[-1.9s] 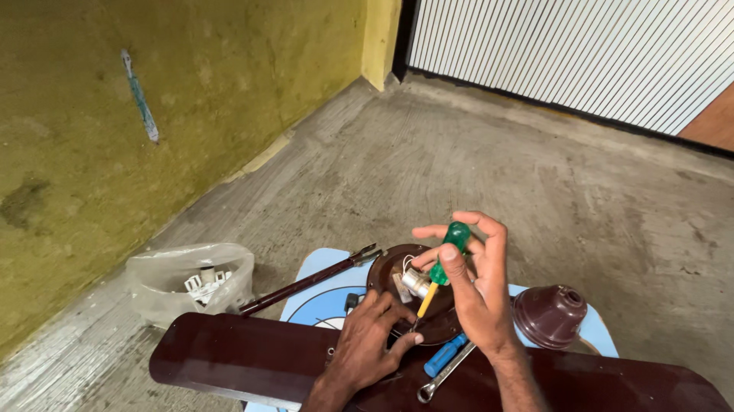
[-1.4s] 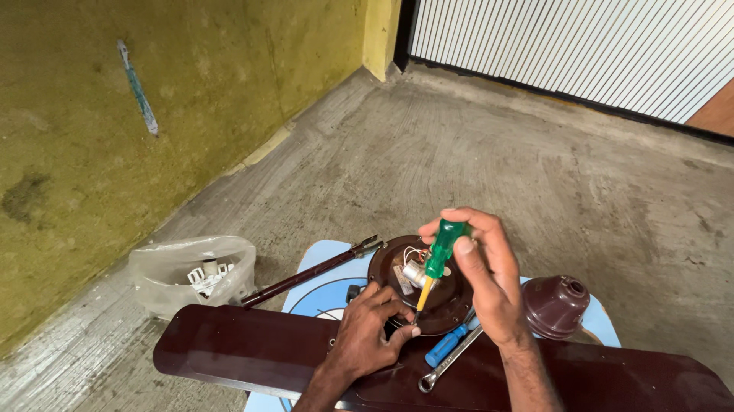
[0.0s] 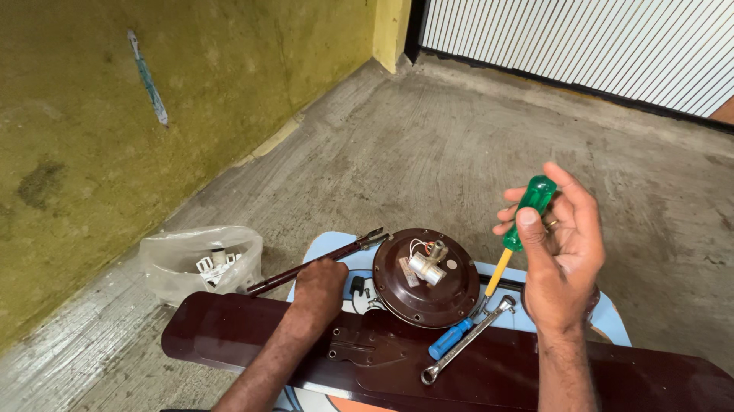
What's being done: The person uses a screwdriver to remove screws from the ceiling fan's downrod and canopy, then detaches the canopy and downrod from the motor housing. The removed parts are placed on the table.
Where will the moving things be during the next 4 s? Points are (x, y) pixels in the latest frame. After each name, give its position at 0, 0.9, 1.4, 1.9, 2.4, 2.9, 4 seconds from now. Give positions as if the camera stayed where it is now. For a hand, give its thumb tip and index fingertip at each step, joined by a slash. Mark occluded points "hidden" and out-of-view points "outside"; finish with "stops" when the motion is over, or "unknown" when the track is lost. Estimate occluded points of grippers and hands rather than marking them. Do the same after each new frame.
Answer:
green-handled screwdriver with yellow shaft: (514, 237) (525, 237) (518, 235) (483, 241) (433, 256) (436, 260) (432, 264)
left hand: (330, 289)/(336, 282) (436, 254)/(443, 245) (416, 291)/(403, 226) (390, 320)/(391, 273) (405, 326)/(404, 306) (409, 327)/(408, 309) (413, 326)/(410, 311)
right hand: (523, 210)/(547, 168) (526, 212)/(554, 171) (521, 211)/(550, 173) (487, 224)/(518, 187) (429, 244)/(459, 209) (427, 246)/(467, 215) (414, 252)/(459, 228)

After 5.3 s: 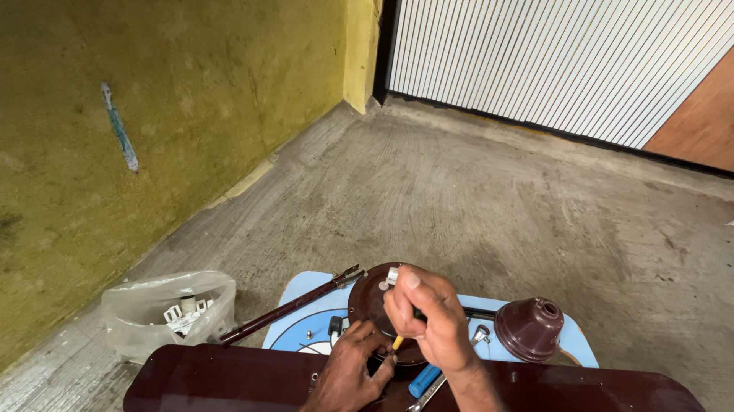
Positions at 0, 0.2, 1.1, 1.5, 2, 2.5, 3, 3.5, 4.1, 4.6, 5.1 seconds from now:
green-handled screwdriver with yellow shaft: (408, 323) (418, 302) (403, 303) (400, 304) (404, 308) (412, 307) (416, 308) (418, 304) (417, 302) stops
right hand: (423, 273)/(411, 305) (433, 270)/(430, 263) (400, 286)/(404, 260) (400, 285)/(396, 257) (402, 293)/(402, 267) (408, 289)/(411, 261) (405, 290)/(416, 264) (405, 284)/(422, 255) (416, 282)/(425, 252) (413, 279)/(427, 254) (409, 279)/(422, 247)

